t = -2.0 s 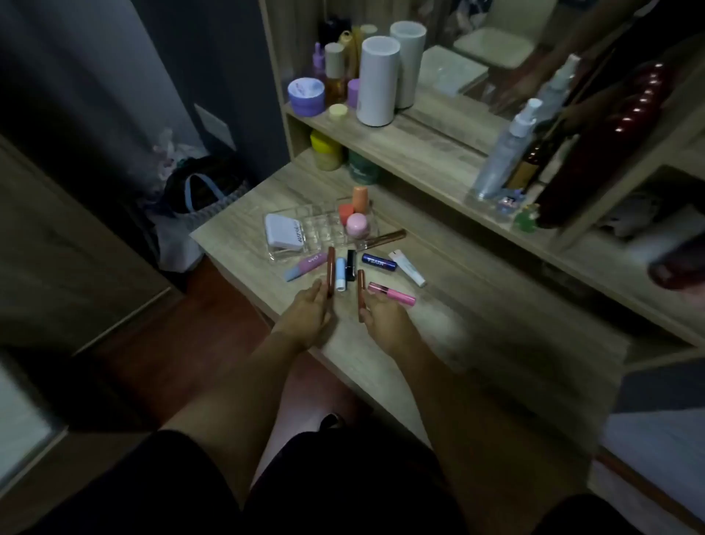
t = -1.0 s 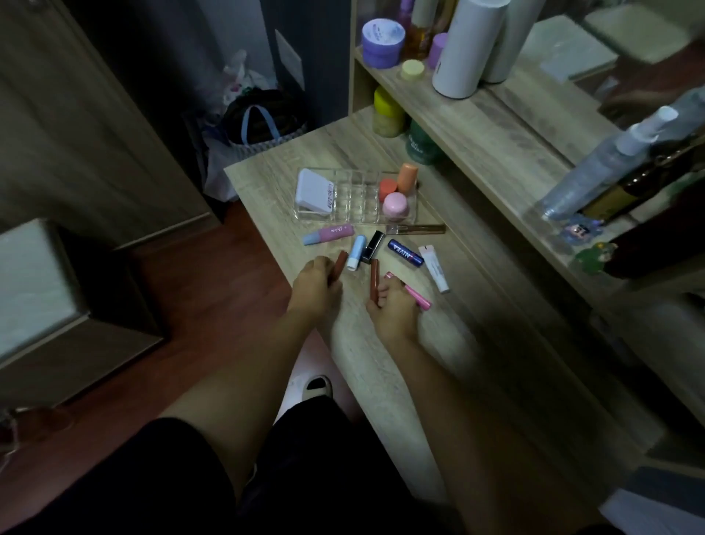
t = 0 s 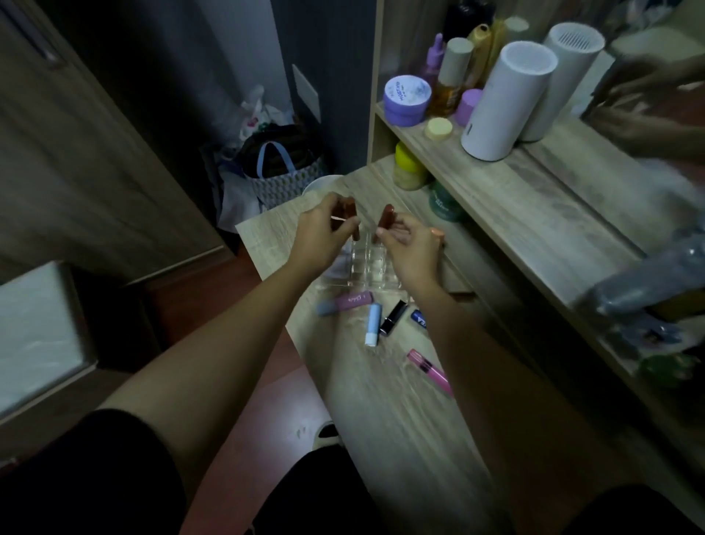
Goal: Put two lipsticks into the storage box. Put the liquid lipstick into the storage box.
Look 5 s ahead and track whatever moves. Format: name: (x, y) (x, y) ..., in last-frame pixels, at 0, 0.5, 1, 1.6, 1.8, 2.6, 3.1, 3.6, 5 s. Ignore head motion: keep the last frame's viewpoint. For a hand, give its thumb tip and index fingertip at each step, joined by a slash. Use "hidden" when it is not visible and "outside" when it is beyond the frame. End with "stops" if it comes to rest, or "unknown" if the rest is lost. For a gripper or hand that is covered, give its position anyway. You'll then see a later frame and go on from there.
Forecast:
reddish-brown slim lipstick: (352, 217) (356, 223) (365, 236) stops
reddish-brown slim lipstick: (384, 222) (376, 229) stops
purple liquid lipstick with blue cap: (346, 302) (346, 302) (346, 302) (345, 305) (350, 304) (345, 274) (344, 248) (342, 249) (365, 267)
bronze liquid lipstick with silver end: (459, 297) (459, 297) (459, 297) (435, 298) (433, 299) (432, 274) (410, 220) (399, 226) (404, 247)
left hand: (356, 216)/(350, 207) (362, 238)/(358, 226) (349, 239)/(344, 221) (331, 316)/(324, 304) (336, 318)/(332, 303) (333, 275)/(329, 258) (343, 245)/(350, 232) (351, 254)/(360, 236) (411, 329)/(419, 314)
right hand: (382, 231)/(385, 218) (374, 245)/(379, 232) (381, 243)/(384, 225) (452, 304)/(446, 295) (448, 302)/(442, 288) (420, 275)/(423, 262) (410, 224)/(420, 203) (398, 233)/(405, 216) (470, 313)/(469, 299)

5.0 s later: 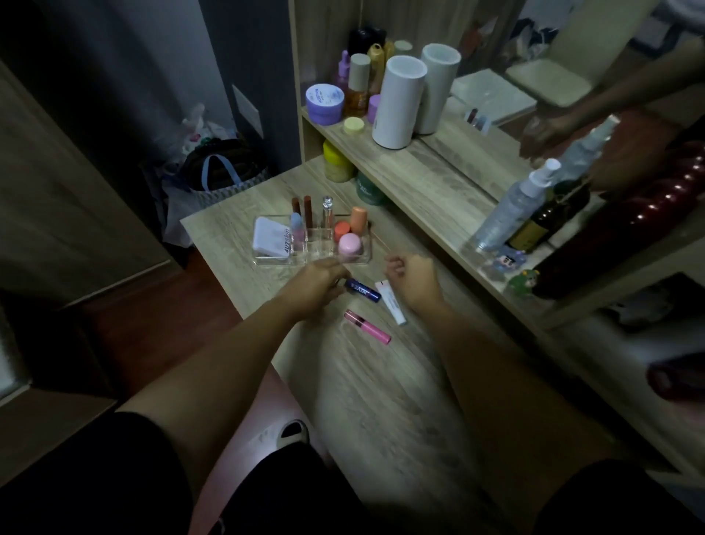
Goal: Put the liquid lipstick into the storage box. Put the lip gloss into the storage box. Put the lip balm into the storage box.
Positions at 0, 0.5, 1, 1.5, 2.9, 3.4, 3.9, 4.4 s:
pink lip gloss: (367, 327) (361, 316) (326, 252) (314, 227) stops
white squeeze tube: (391, 302) (384, 281) (364, 232) (333, 225) (329, 231) stops
light blue lip balm: (308, 286) (308, 286) (308, 286) (308, 286) (308, 286) (304, 295) (286, 242) (291, 238)
dark blue Nivea lip balm: (362, 290) (362, 290) (362, 290) (362, 290) (362, 290) (354, 296) (325, 254) (314, 241)
left hand: (341, 286)/(347, 274) (339, 314)/(345, 303) (314, 249)/(320, 238) (304, 222)/(303, 217) (309, 269)/(305, 267) (311, 307)/(297, 295) (293, 252)/(282, 247) (294, 243)/(287, 241)
right hand: (390, 270)/(389, 261) (384, 295)/(389, 277) (365, 233)/(366, 223) (335, 228)/(333, 226) (361, 267)/(362, 258) (354, 301)/(358, 291) (327, 253)/(335, 243) (314, 250)/(319, 240)

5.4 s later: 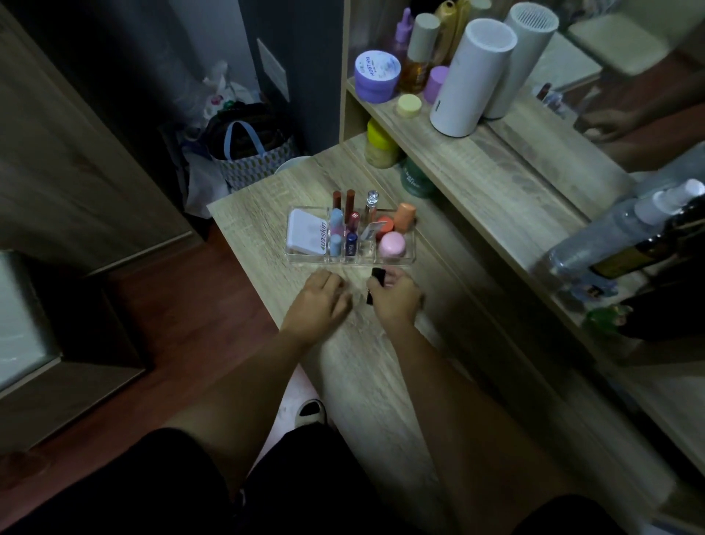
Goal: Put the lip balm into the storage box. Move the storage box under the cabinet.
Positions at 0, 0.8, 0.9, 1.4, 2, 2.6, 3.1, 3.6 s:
reddish-brown slim lipstick: (336, 202) (336, 202) (336, 202) (336, 202) (336, 202) (337, 203) (408, 271) (501, 371)
reddish-brown slim lipstick: (349, 204) (349, 204) (349, 204) (349, 204) (349, 204) (351, 205) (418, 273) (505, 369)
purple liquid lipstick with blue cap: (336, 222) (336, 222) (336, 222) (336, 222) (336, 222) (336, 225) (394, 285) (473, 370)
bronze liquid lipstick with silver end: (370, 206) (370, 206) (370, 206) (370, 206) (370, 206) (371, 210) (438, 285) (521, 386)
pink lip gloss: (352, 223) (352, 223) (352, 223) (352, 223) (352, 223) (350, 228) (408, 291) (485, 378)
white squeeze tube: (370, 232) (370, 232) (370, 232) (370, 232) (370, 232) (369, 231) (425, 299) (499, 391)
light blue lip balm: (335, 245) (335, 245) (335, 245) (335, 245) (335, 245) (335, 249) (384, 308) (453, 390)
dark blue Nivea lip balm: (350, 244) (350, 244) (350, 244) (350, 244) (350, 244) (352, 249) (402, 314) (470, 402)
black lipstick: (376, 286) (370, 243) (370, 243) (369, 244) (368, 246) (368, 252) (416, 317) (480, 404)
clear acrylic storage box: (351, 236) (351, 236) (351, 236) (351, 236) (351, 236) (352, 241) (403, 302) (471, 385)
left hand: (346, 294)/(339, 287) (356, 319)/(356, 285) (356, 319)/(356, 284) (356, 319)/(356, 285) (317, 266)/(282, 244) (321, 262)/(300, 219) (382, 339)/(381, 279) (425, 393)/(435, 328)
right hand: (372, 280)/(381, 272) (375, 251)/(376, 229) (376, 252)/(376, 230) (375, 252)/(377, 235) (378, 276)/(415, 254) (377, 272)/(406, 234) (436, 369)/(486, 340) (478, 444)/(535, 427)

